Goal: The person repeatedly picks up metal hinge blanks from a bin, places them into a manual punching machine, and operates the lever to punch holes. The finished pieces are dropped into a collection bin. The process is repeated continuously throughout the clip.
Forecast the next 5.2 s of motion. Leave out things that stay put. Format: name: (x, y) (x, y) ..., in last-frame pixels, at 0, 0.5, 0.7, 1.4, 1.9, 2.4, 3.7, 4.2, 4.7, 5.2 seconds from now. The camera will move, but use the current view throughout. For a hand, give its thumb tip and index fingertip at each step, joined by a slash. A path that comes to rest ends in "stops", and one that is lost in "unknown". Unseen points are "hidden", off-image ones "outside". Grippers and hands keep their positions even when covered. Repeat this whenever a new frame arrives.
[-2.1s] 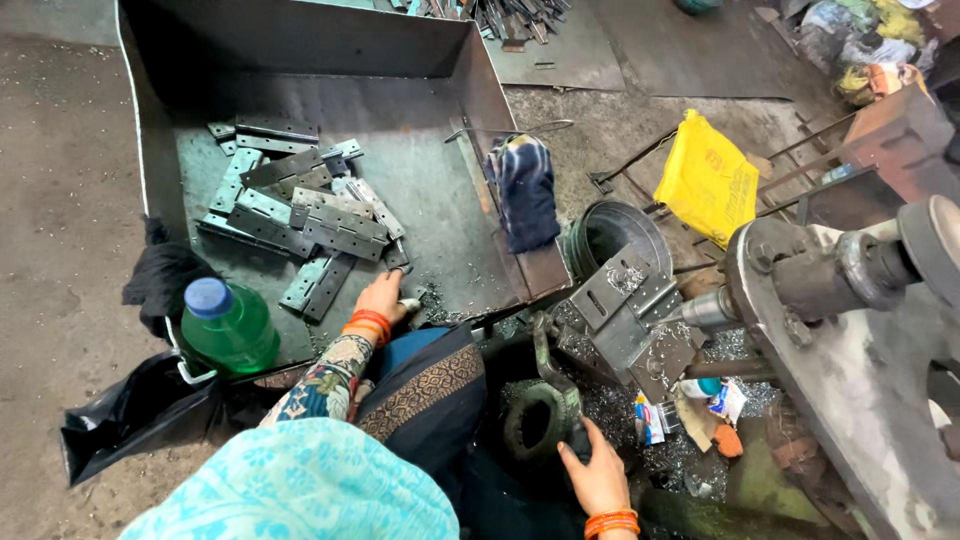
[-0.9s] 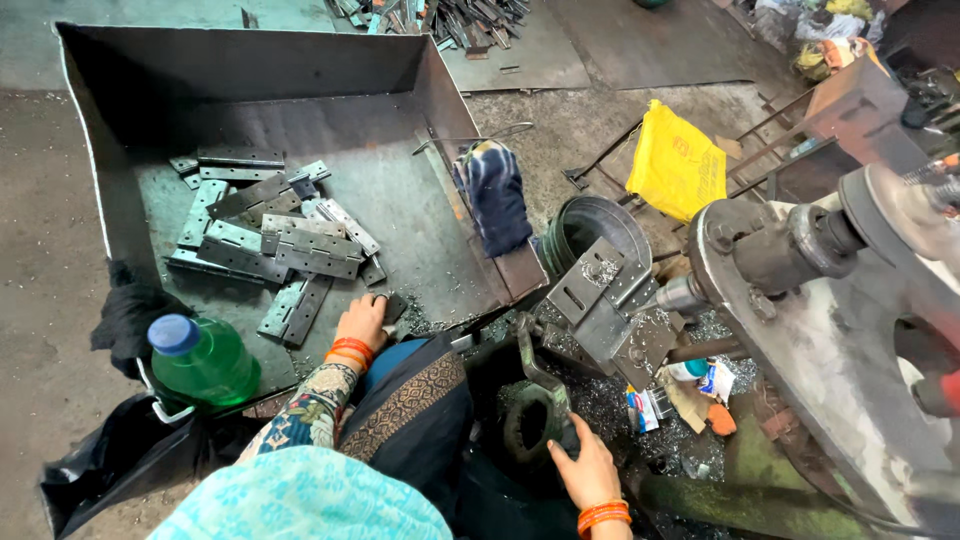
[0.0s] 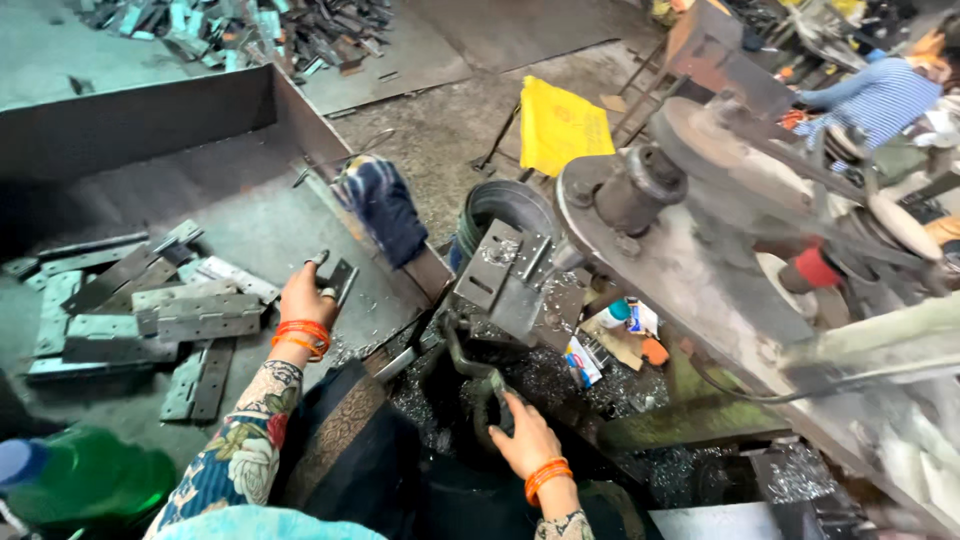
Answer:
machine lever handle: (497, 393) (499, 409) (500, 411) (494, 419) (494, 427) (499, 409) (502, 413) (506, 402) stops
steel hinge: (338, 283) (522, 322) (519, 320) (522, 299) (526, 296) (528, 280) (533, 268) (513, 315) (521, 328) (534, 327)
left hand: (329, 292)/(323, 270) (509, 322)/(509, 305) (508, 348)/(504, 329) (504, 336)/(504, 317) (508, 323)/(505, 313) (518, 311)/(515, 307) (520, 306)/(516, 294) (500, 361)/(496, 348) (501, 331)/(506, 311) (498, 309)/(500, 281)
right hand: (493, 434)/(509, 396) (498, 448)/(514, 406) (497, 448)/(515, 408) (475, 473)/(504, 425) (480, 468)/(508, 424) (500, 442)/(518, 403) (494, 456)/(514, 415) (503, 432)/(519, 392) (537, 390)/(559, 365) (552, 371)/(556, 357)

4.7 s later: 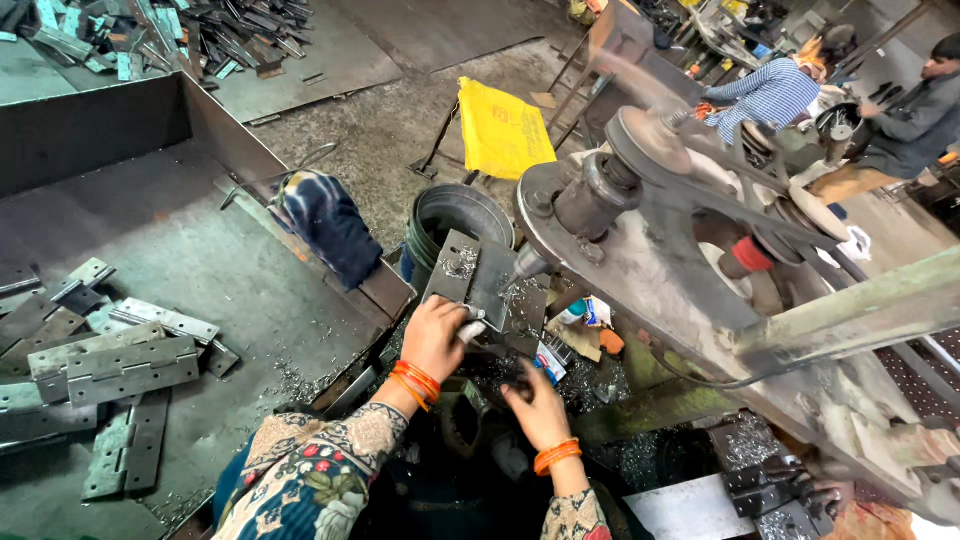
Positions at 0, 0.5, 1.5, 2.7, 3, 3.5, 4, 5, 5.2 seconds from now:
machine lever handle: (477, 401) (477, 401) (474, 412) (469, 418) (472, 419) (474, 414) (479, 399) (465, 405) (465, 406)
steel hinge: (483, 330) (494, 325) (483, 300) (488, 269) (491, 266) (481, 265) (487, 253) stops
steel hinge: (134, 370) (134, 370) (134, 370) (134, 370) (134, 370) (134, 370) (122, 357) (447, 299) (474, 309)
left hand: (465, 337)/(468, 316) (458, 313)/(457, 285) (467, 328)/(464, 320) (482, 317)/(477, 304) (483, 306)/(477, 289) (456, 308)/(449, 288) (178, 353)/(175, 338) (437, 321)/(429, 290) (472, 372)/(466, 341)
right hand: (504, 389)/(522, 361) (516, 368)/(519, 355) (473, 457)/(492, 408) (463, 453)/(484, 410) (465, 457)/(483, 413) (475, 445)/(490, 407) (482, 429)/(494, 392) (464, 440)/(478, 401) (466, 442)/(479, 405)

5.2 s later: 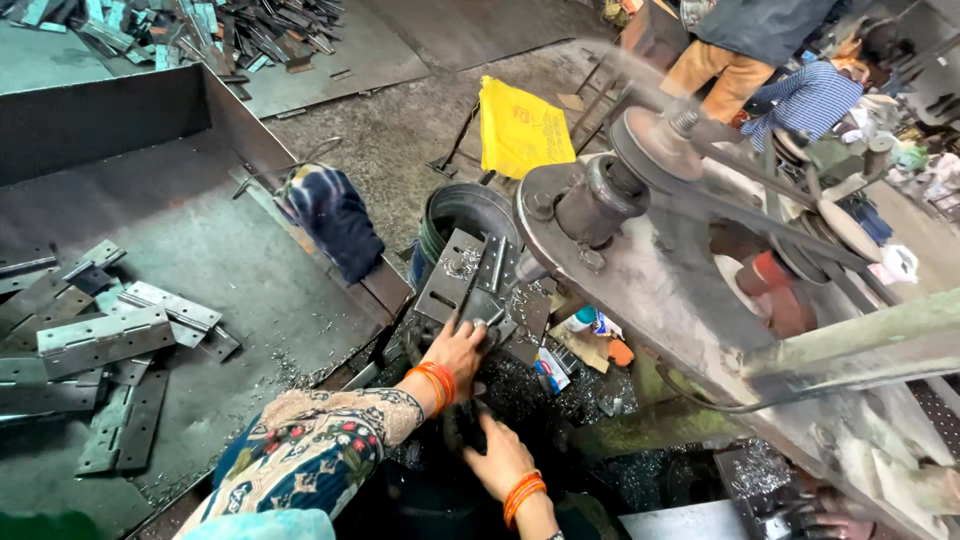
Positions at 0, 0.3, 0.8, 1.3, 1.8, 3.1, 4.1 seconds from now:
steel hinge: (478, 316) (483, 316) (483, 299) (488, 300) (484, 300) (489, 271) (486, 293)
left hand: (477, 380)/(472, 348) (479, 356)/(472, 342) (484, 338)/(486, 320) (469, 340)/(471, 331) (478, 343)/(473, 330) (490, 318)/(486, 305) (478, 343)/(471, 333)
right hand: (466, 451)/(482, 414) (465, 451)/(483, 415) (466, 467)/(484, 422) (476, 452)/(492, 406) (456, 476)/(481, 431) (457, 467)/(480, 423) (473, 444)/(489, 407)

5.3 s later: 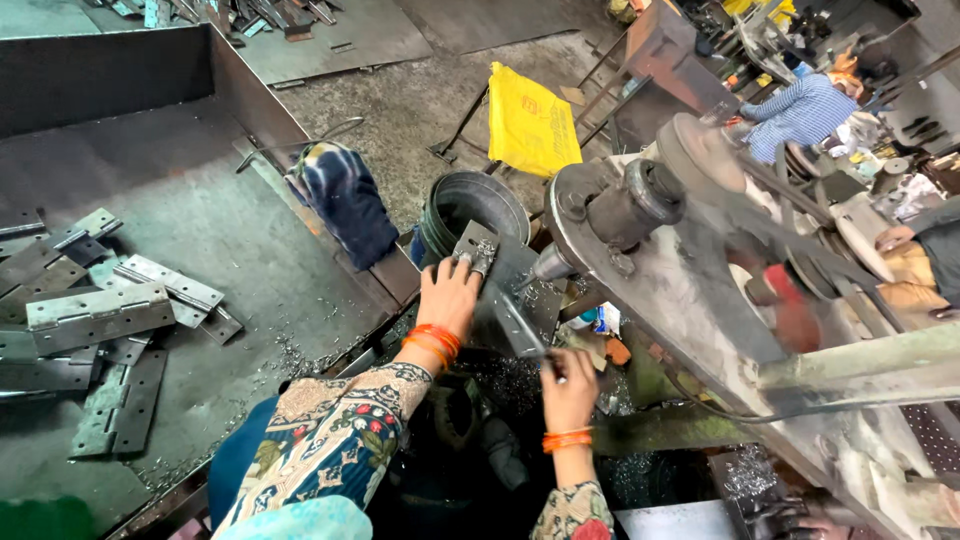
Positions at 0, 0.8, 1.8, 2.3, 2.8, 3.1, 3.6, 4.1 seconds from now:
machine lever handle: (480, 408) (464, 433) (476, 415) (478, 418) (474, 434) (467, 436) (478, 413) (480, 413)
steel hinge: (518, 322) (497, 307) (506, 282) (509, 276) (517, 263) (523, 267) (513, 262) (513, 262)
steel hinge: (118, 403) (118, 403) (118, 403) (118, 403) (118, 403) (118, 403) (118, 403) (193, 385)
left hand: (474, 312)/(477, 283) (479, 345)/(475, 333) (491, 315)/(490, 309) (494, 329)/(488, 319) (498, 311)/(494, 298) (505, 314)/(499, 301) (225, 381)/(197, 356) (207, 400)/(163, 382)
right hand: (544, 365)/(549, 355) (450, 491)/(480, 436) (474, 460)/(492, 416) (476, 466)/(493, 419) (464, 478)/(485, 433) (460, 479)/(477, 432) (481, 450)/(491, 408) (477, 448)/(490, 405)

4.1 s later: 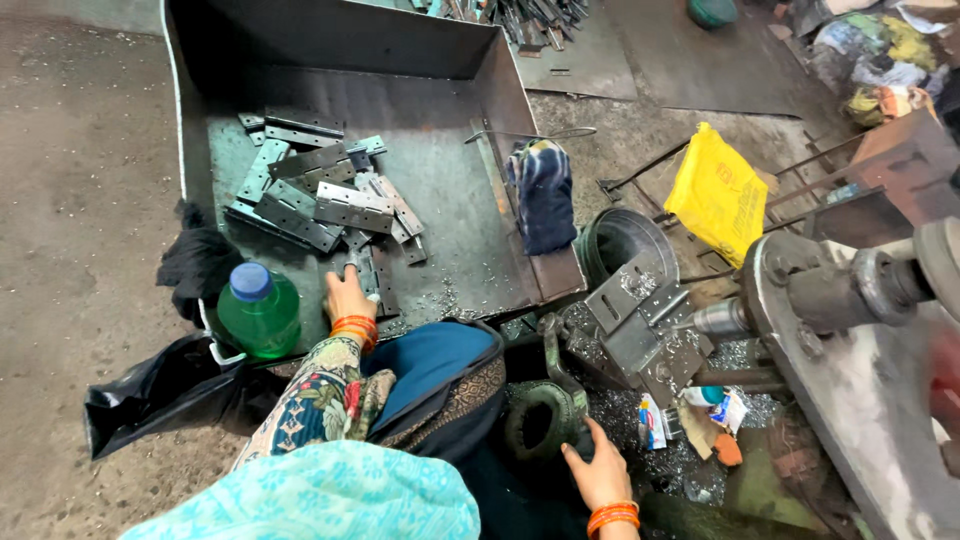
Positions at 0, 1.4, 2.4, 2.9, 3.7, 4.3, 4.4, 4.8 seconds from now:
machine lever handle: (578, 417) (576, 409) (574, 408) (549, 420) (566, 414) (561, 418) (571, 408) (540, 430)
steel hinge: (370, 280) (379, 311) (625, 330) (638, 319) (643, 312) (652, 305) (656, 295) (659, 300)
left hand: (371, 297)/(351, 269) (372, 312)/(375, 274) (600, 367)/(604, 358) (606, 352)/(611, 339) (612, 338)/(612, 331) (625, 338)/(622, 322) (625, 336)/(621, 320) (627, 332)/(626, 312)
right hand: (564, 445)/(588, 416) (554, 439)/(580, 411) (558, 445)/(586, 417) (517, 460)/(561, 430) (548, 448)/(581, 422) (543, 447)/(577, 424) (552, 446)/(581, 423) (507, 459)/(547, 435)

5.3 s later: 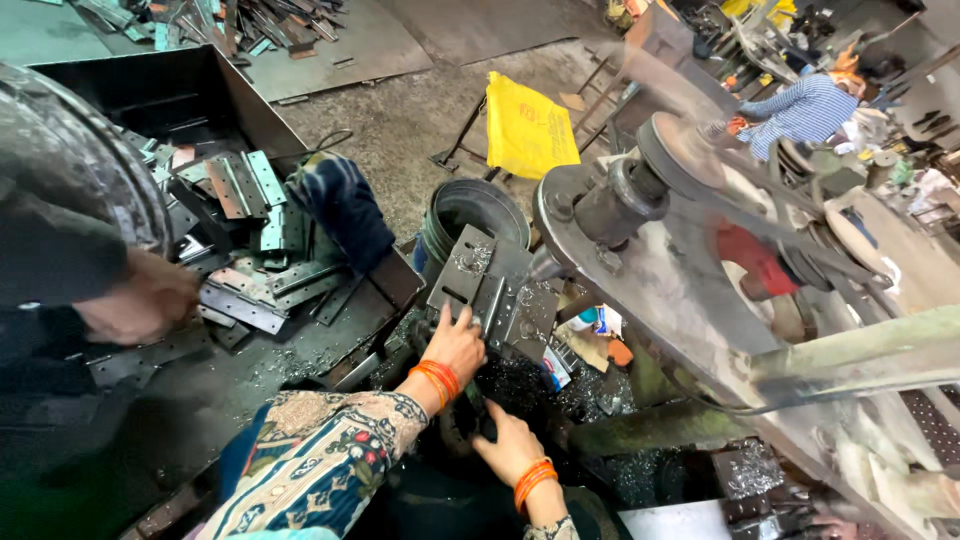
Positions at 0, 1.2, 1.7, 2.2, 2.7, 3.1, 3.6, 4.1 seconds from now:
machine lever handle: (475, 405) (478, 399) (475, 406) (480, 408) (464, 429) (457, 433) (464, 421) (473, 414)
steel hinge: (489, 307) (490, 310) (503, 329) (487, 307) (492, 304) (492, 294) (494, 283) (501, 272)
left hand: (478, 358)/(469, 350) (478, 322)/(475, 307) (466, 306)/(465, 279) (474, 348)/(473, 330) (478, 341)/(473, 327) (478, 326)/(476, 316) (485, 315)/(483, 308) (491, 320)/(484, 306)
right hand: (475, 438)/(488, 399) (491, 408)/(508, 384) (526, 363)/(532, 353) (477, 439)/(503, 396) (450, 471)/(480, 428) (446, 468)/(476, 429) (464, 459)/(484, 418) (469, 454)/(489, 414)

